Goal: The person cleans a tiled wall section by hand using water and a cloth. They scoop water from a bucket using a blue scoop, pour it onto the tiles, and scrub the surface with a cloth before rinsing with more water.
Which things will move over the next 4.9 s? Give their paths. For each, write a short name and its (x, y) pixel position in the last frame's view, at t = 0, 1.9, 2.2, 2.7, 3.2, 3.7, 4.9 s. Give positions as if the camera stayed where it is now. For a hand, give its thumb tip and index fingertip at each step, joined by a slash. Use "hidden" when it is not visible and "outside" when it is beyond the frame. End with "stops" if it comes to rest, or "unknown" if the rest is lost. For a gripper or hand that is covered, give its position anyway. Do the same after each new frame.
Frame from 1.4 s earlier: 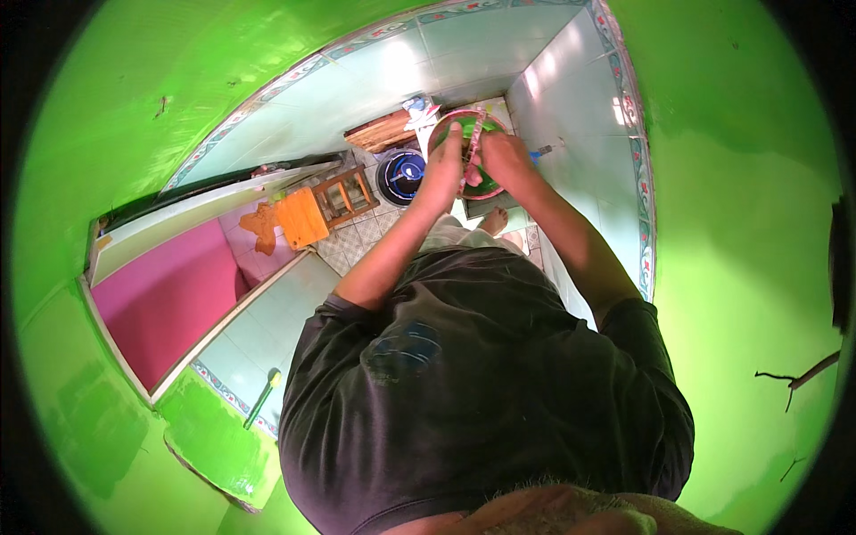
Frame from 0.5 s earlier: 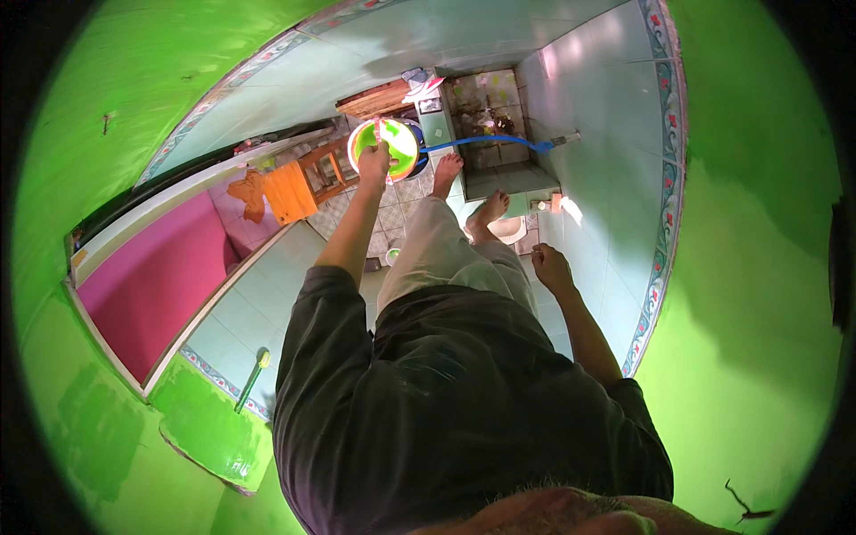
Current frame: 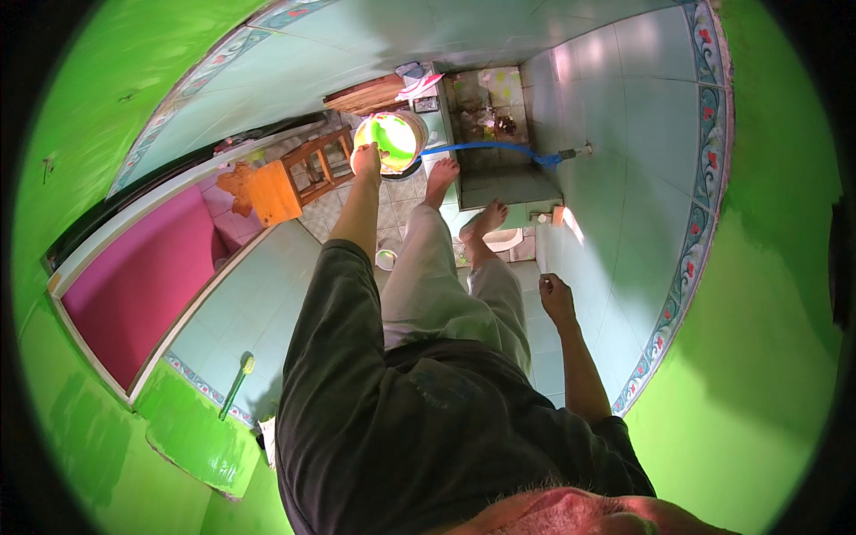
paint bucket with green paint: (389, 142) (415, 119) stops
left hand: (376, 143)/(377, 146) (427, 166)/(411, 172) (425, 255)/(420, 252) (449, 320)/(440, 315) (484, 251)/(479, 251) (466, 184)/(463, 186) (433, 186)/(410, 180)
right hand: (541, 280)/(542, 278) (521, 300)/(527, 304) (519, 313)/(525, 317) (548, 310)/(547, 311) (644, 292)/(644, 295) (644, 280)/(646, 283) (581, 144)/(574, 147)

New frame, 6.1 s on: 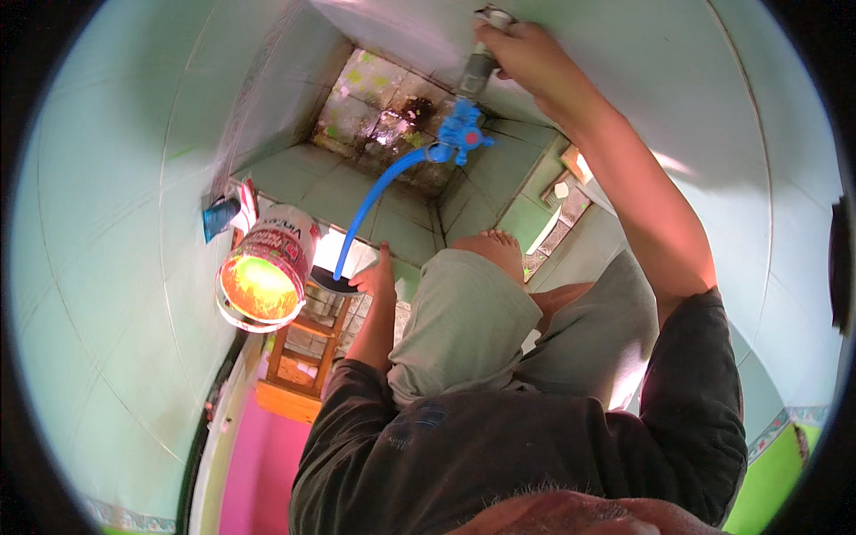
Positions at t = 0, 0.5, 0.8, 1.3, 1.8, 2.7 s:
left hand: (387, 245)/(348, 286) (384, 242)/(347, 284) (388, 244)/(349, 286) (395, 243)/(357, 284) (392, 237)/(353, 281) (385, 278)/(365, 289)
right hand: (473, 24)/(480, 45) (476, 26)/(483, 43) (473, 24)/(485, 50) (490, 24)/(500, 49) (486, 9)/(497, 37) outside/(466, 7)

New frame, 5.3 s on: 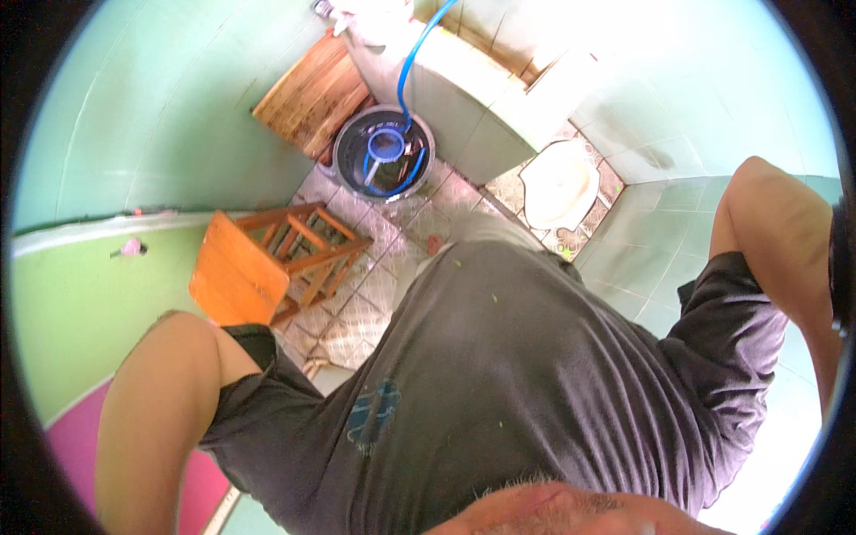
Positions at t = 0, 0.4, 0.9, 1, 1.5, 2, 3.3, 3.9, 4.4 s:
blue water scoop: (385, 144) (385, 144) (385, 144) (385, 144) (385, 144) (403, 149) (396, 173) (547, 248) (566, 294)

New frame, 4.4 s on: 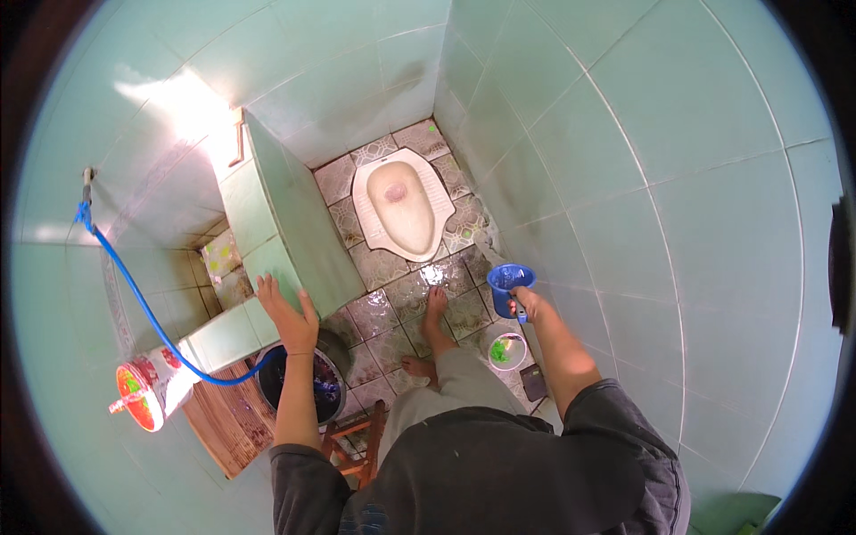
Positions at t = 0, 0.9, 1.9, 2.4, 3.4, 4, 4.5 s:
blue water scoop: (510, 286) (528, 282) (507, 254) (503, 241) (508, 268) (521, 308) (540, 358)
right hand: (509, 291)/(509, 296) (528, 292)/(528, 296) (507, 259)/(507, 261) (506, 250)/(505, 255) (506, 279)/(503, 282) (520, 318)/(517, 322) (540, 363)/(538, 367)

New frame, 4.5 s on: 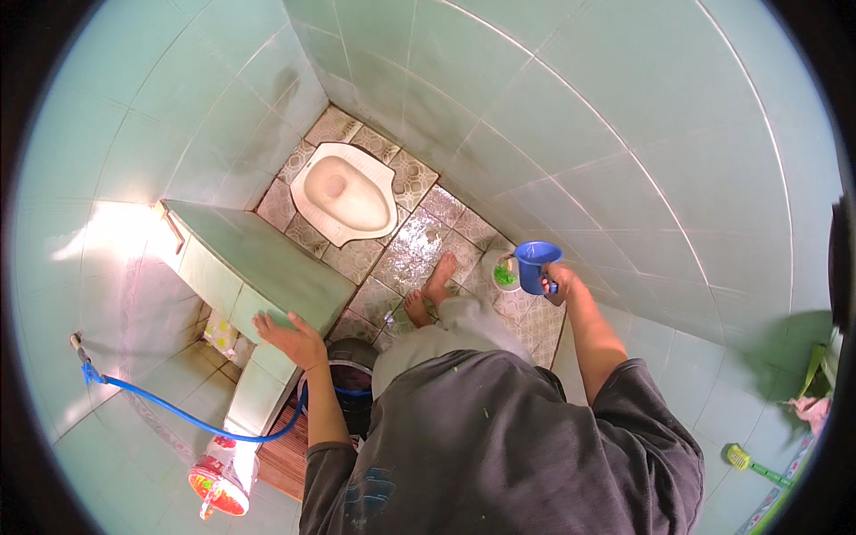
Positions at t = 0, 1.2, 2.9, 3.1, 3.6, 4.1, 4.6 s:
blue water scoop: (536, 265) (536, 257) (214, 283) (224, 273) (214, 270) (233, 217) (285, 210)
left hand: (293, 313)/(265, 314) (297, 308)/(270, 310) (251, 276)/(223, 277) (261, 292)/(233, 294) (263, 289)/(235, 294) (219, 252)/(197, 262) (280, 331)/(252, 333)
right hand: (540, 269)/(540, 274) (552, 265)/(549, 272) (272, 313)/(250, 278) (281, 303)/(259, 271) (281, 297)/(247, 274) (300, 241)/(270, 218) (357, 234)/(323, 208)

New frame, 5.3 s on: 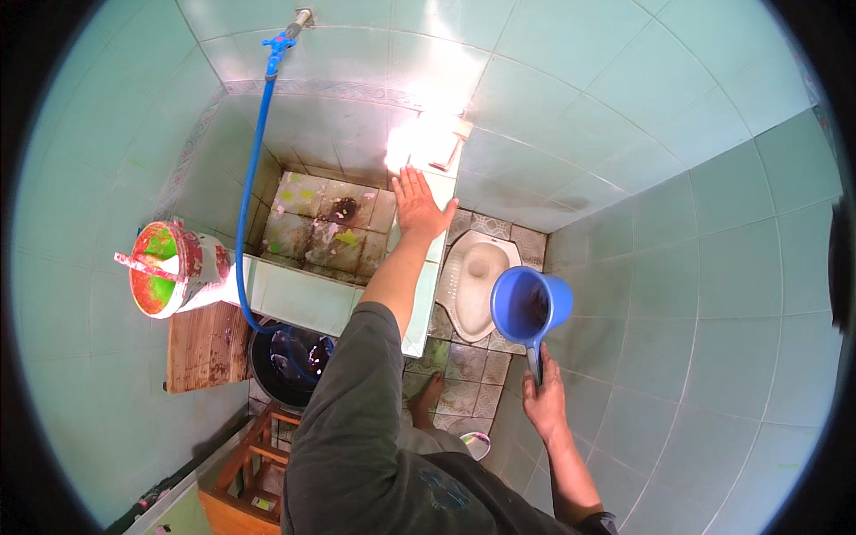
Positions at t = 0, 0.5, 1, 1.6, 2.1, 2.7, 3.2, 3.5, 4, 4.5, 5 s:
blue water scoop: (530, 305) (532, 324) (522, 311) (521, 313) (522, 320) (523, 323) (512, 310) (521, 301) (543, 250) (554, 231) (530, 135)
wooden block scrub brush: (455, 126) (455, 126) (455, 126) (455, 126) (455, 127) (446, 121) (444, 171) (444, 173) (433, 214) stops
left hand: (454, 199)/(416, 169) (449, 168)/(424, 165) (434, 171)/(420, 165) (429, 166)/(428, 146) (440, 126)/(450, 109) (431, 125)/(433, 107) (428, 185)/(434, 164) (427, 185)/(432, 161) (421, 230)/(424, 203) (433, 152)/(441, 142) (450, 146)/(452, 132)
right hand: (530, 377)/(546, 345) (526, 390)/(545, 364) (516, 380)/(535, 353) (513, 377)/(532, 354) (513, 381)/(533, 360) (514, 383)/(532, 363) (509, 372)/(524, 353) (517, 364)/(532, 346) (541, 315)/(557, 295) (546, 296)/(566, 270) (506, 174)/(532, 162)

